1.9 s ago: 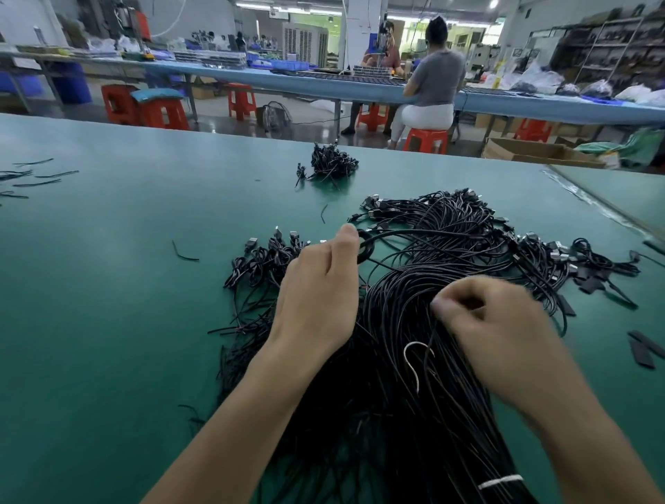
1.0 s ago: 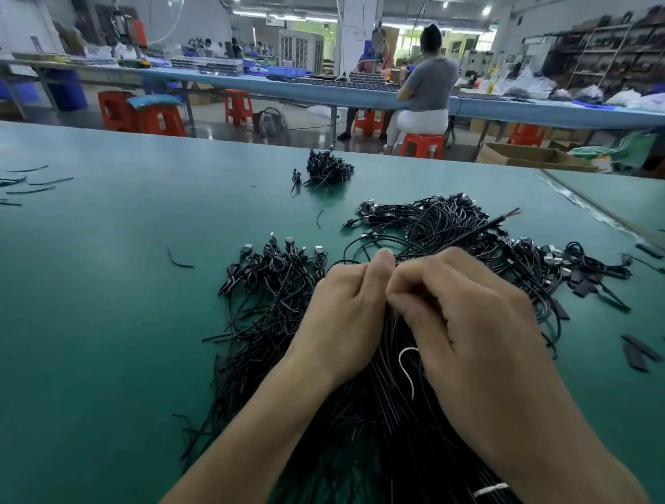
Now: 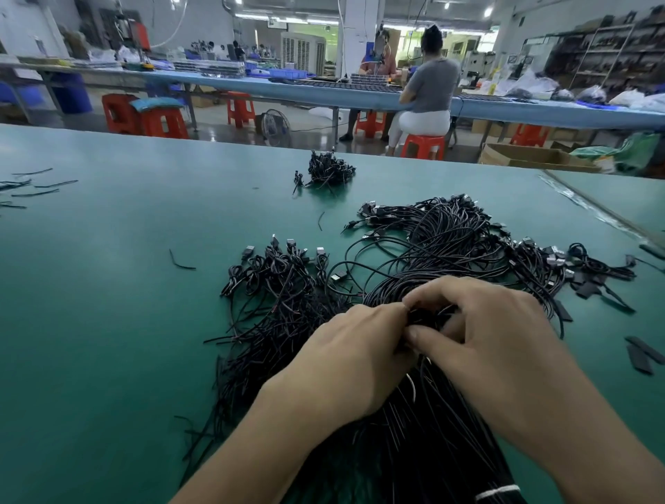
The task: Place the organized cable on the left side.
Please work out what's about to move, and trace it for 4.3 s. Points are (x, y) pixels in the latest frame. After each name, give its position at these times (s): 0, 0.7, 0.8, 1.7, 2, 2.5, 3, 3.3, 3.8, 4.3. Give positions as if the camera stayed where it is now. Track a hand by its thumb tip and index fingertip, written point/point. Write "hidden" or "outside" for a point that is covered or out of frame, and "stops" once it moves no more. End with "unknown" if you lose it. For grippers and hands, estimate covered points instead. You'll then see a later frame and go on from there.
black USB cable: (421, 318) (403, 313) (409, 299) (401, 298) (401, 308) (414, 289) (400, 316) (397, 318) (392, 317) (398, 315)
left hand: (412, 337)/(405, 338) (421, 320)/(408, 325) (411, 318)/(424, 334) (415, 286)/(413, 295) (418, 291)/(410, 302) (421, 295)/(418, 294) (408, 276)/(393, 314) (408, 289)/(396, 317) (410, 283)/(401, 309) (410, 288)/(401, 310)
right hand: (399, 333)/(394, 299) (406, 313)/(398, 317) (414, 304)/(408, 310) (411, 297)/(410, 291) (415, 293)/(405, 295) (420, 309)/(414, 310) (409, 310)/(400, 285) (408, 314)/(398, 292) (398, 305)/(397, 295) (410, 307)/(406, 288)

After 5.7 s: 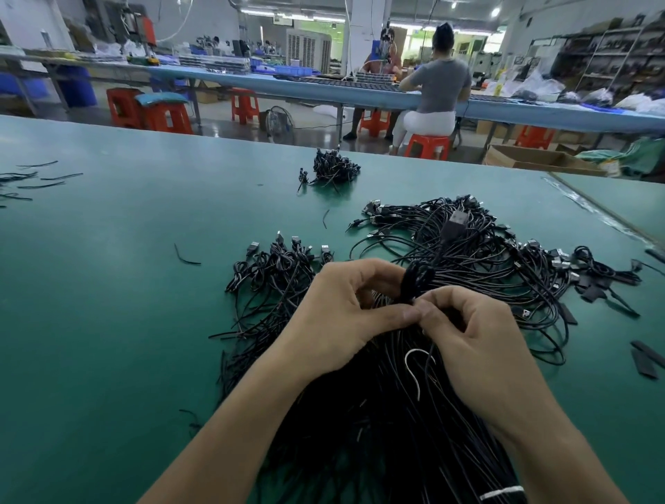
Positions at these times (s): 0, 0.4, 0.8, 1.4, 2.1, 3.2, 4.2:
black USB cable: (416, 285) (422, 302) (422, 285) (416, 293) (417, 294) (407, 310) hidden
left hand: (421, 314)/(420, 279) (398, 299)/(429, 297) (421, 309)/(415, 281) (406, 300)/(424, 282) (408, 314)/(424, 271) (388, 290)/(423, 295) (322, 243)/(307, 214)
right hand: (414, 297)/(407, 304) (417, 303)/(415, 311) (421, 300)/(415, 309) (419, 301)/(414, 309) (402, 310)/(395, 318) (408, 305)/(396, 308) (382, 348)/(392, 334)

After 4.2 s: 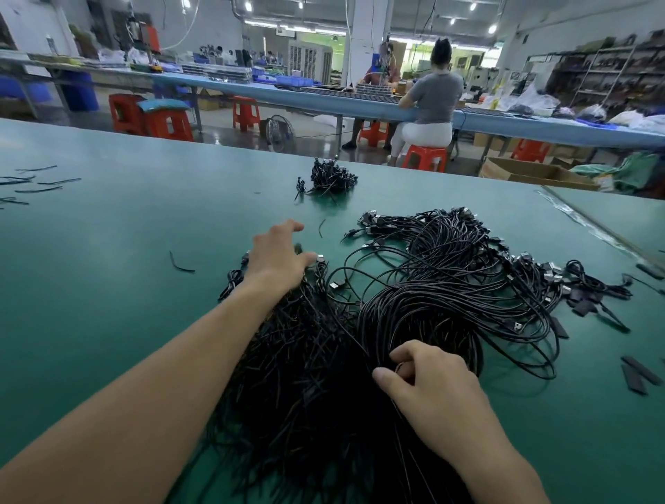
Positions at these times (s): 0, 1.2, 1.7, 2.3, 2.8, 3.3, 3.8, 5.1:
black USB cable: hidden (383, 353) (427, 354) (351, 322) (383, 291) (458, 294) (352, 335) (420, 320)
left hand: (316, 253)/(302, 224) (408, 313)/(403, 338) (421, 363)/(404, 365) (330, 242)/(356, 256) (382, 280)/(365, 294) (443, 300)/(441, 367) (351, 257)/(384, 257) (419, 306)/(439, 347)
right hand: (373, 360)/(383, 345) (382, 411)/(356, 415) (442, 300)/(427, 300) (401, 351)/(382, 373) (407, 302)/(386, 293) (490, 263)/(466, 276) (368, 346)/(365, 358) (407, 321)/(414, 328)

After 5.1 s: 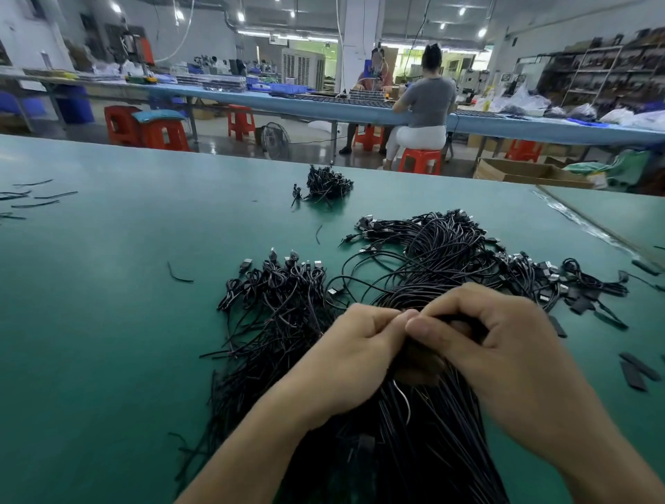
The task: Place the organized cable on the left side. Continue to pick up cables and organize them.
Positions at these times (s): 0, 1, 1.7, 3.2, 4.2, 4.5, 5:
black USB cable: (418, 324) (399, 326) (406, 353) (352, 292) (393, 312) (388, 306) (388, 317)
left hand: (416, 311)/(437, 351) (412, 284)/(392, 355) (401, 290)/(434, 350) (344, 274)/(319, 320) (383, 274)/(396, 314) (379, 270)/(368, 308) (394, 293)/(368, 324)
right hand: (405, 326)/(412, 333) (410, 320)/(413, 325) (401, 319)/(406, 324) (332, 387)/(334, 383) (386, 338)/(369, 334) (377, 335)/(374, 347) (383, 324)/(381, 331)

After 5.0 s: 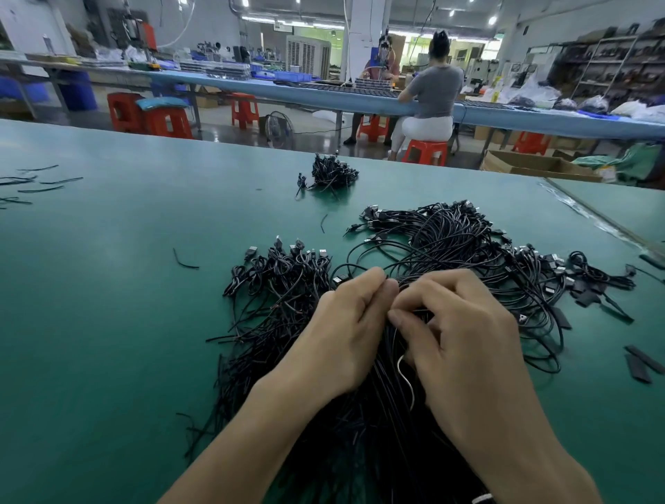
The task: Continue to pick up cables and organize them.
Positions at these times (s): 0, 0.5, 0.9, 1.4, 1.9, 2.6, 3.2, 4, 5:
black USB cable: (396, 303) (398, 325) (402, 328) (408, 321) (420, 311) (419, 314) (418, 331) (413, 286) (407, 304)
left hand: (402, 280)/(375, 310) (408, 276)/(421, 318) (413, 277)/(426, 336) (410, 295)/(408, 317) (409, 299)/(410, 319) (399, 299)/(406, 315) (412, 307)/(432, 329) (412, 299)/(421, 280) (405, 321)/(426, 297)
right hand: (390, 310)/(388, 317) (399, 313)/(399, 323) (401, 313)/(415, 325) (422, 304)/(434, 313) (413, 318)/(404, 279) (413, 334)/(401, 292) (416, 323)/(411, 311) (425, 294)/(437, 298) (416, 312)/(434, 310)

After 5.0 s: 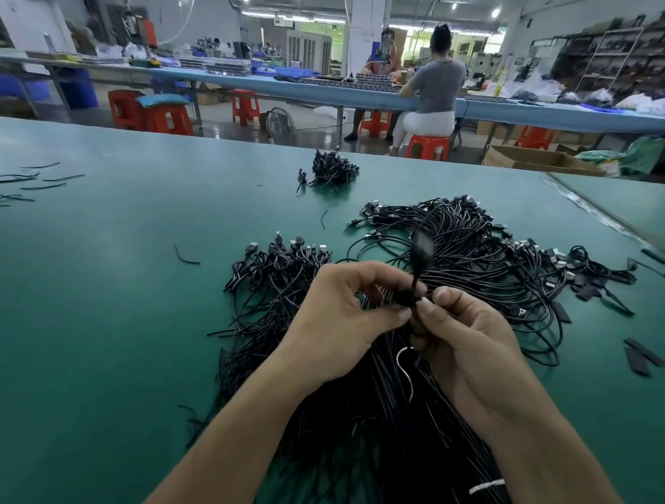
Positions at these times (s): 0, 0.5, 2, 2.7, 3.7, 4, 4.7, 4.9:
black USB cable: (406, 297) (406, 288) (396, 300) (395, 300) (314, 259) hidden hidden hidden
black USB cable: hidden hidden hidden hidden hidden hidden (372, 326) (404, 323)
left hand: (405, 314)/(425, 290) (408, 300)/(415, 330) (392, 311)/(390, 302) (385, 330)/(394, 289) (314, 238)/(319, 234) (314, 282)/(328, 262) (395, 265)/(397, 261) (423, 301)/(420, 276)
right hand: (416, 306)/(433, 303) (415, 289)/(435, 295) (404, 299)/(429, 313) (391, 322)/(412, 324) (373, 340)/(368, 316) (356, 340)/(351, 307) (350, 350)/(364, 381) (397, 307)/(388, 375)

